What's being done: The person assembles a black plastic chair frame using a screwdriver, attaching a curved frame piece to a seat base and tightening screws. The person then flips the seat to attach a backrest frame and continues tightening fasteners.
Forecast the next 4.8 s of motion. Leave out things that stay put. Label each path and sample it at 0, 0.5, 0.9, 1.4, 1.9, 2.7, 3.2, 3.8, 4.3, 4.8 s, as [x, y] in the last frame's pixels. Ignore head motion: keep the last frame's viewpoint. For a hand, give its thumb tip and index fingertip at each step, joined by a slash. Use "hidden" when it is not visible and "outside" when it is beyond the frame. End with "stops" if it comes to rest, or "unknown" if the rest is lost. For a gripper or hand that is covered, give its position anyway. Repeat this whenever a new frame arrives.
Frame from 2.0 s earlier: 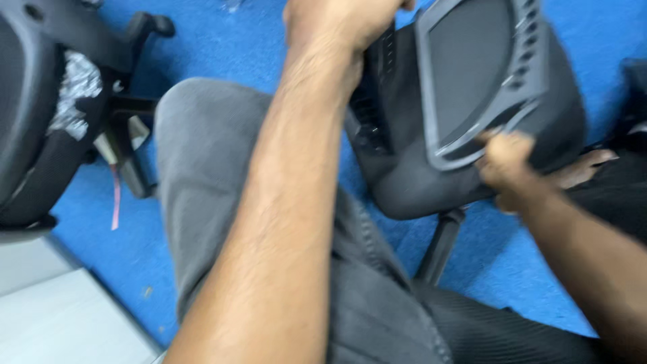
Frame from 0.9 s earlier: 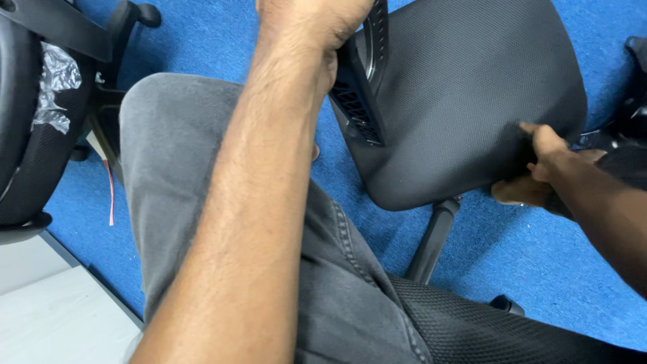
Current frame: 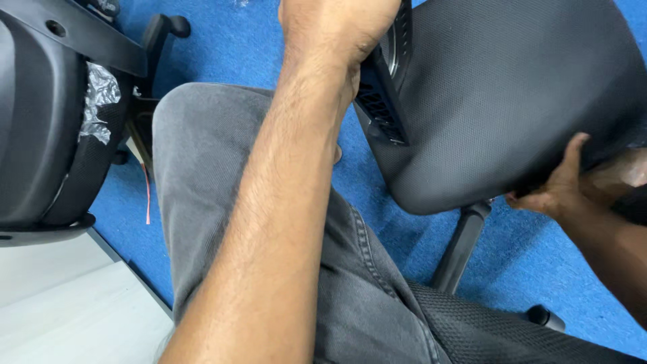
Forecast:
black fabric seat cushion: [500, 101] [477, 102] [500, 122] [441, 274] [354, 305] hidden hidden hidden hidden hidden
black loop armrest with pale trim: [386, 76] [343, 60] [302, 80] [301, 88] [292, 138] [483, 150] [565, 123] [557, 17] [523, 40] [445, 55]
left hand: [395, 17]/[367, 28] outside outside outside [260, 27]/[235, 36] [631, 197]/[529, 139] [638, 276]/outside [533, 238]/[613, 151] [494, 245]/[463, 151] [489, 264]/[448, 169]
right hand: [585, 135]/[525, 159] [512, 108]/[504, 118] [520, 40]/[547, 54] [418, 23]/outside [398, 148]/[438, 105] outside/[510, 41] outside/[492, 55] [592, 37]/[519, 70] [572, 67]/[487, 93] [604, 35]/[528, 84]

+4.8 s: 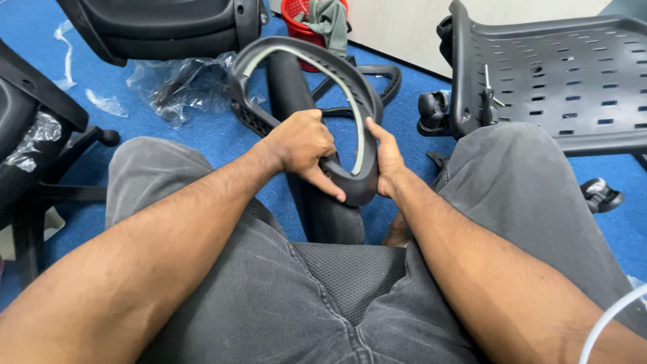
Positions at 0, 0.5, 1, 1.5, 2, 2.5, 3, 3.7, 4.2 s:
black fabric seat cushion: [311, 152] [311, 152] [274, 166] [277, 148] [313, 151] [340, 144] [332, 144] [352, 132] [313, 142]
black loop armrest with pale trim: [308, 113] [276, 99] [275, 92] [234, 69] [278, 87] [282, 92] [301, 94] [302, 167] [284, 122]
left hand: [334, 201]/[312, 156] [364, 144]/[316, 124] [368, 106]/[311, 104] [384, 7]/[323, 29] [371, 7]/[318, 20] [384, 31]/[343, 33] [282, 179]/[284, 176] [331, 192]/[319, 170] [315, 185]/[310, 170]
right hand: [367, 117]/[352, 138] [378, 132]/[349, 142] [273, 224]/[300, 174] [285, 187]/[309, 180] [301, 168]/[318, 169] [291, 160]/[337, 147] [291, 162]/[355, 155] [353, 146]/[363, 158] [331, 134]/[313, 152]

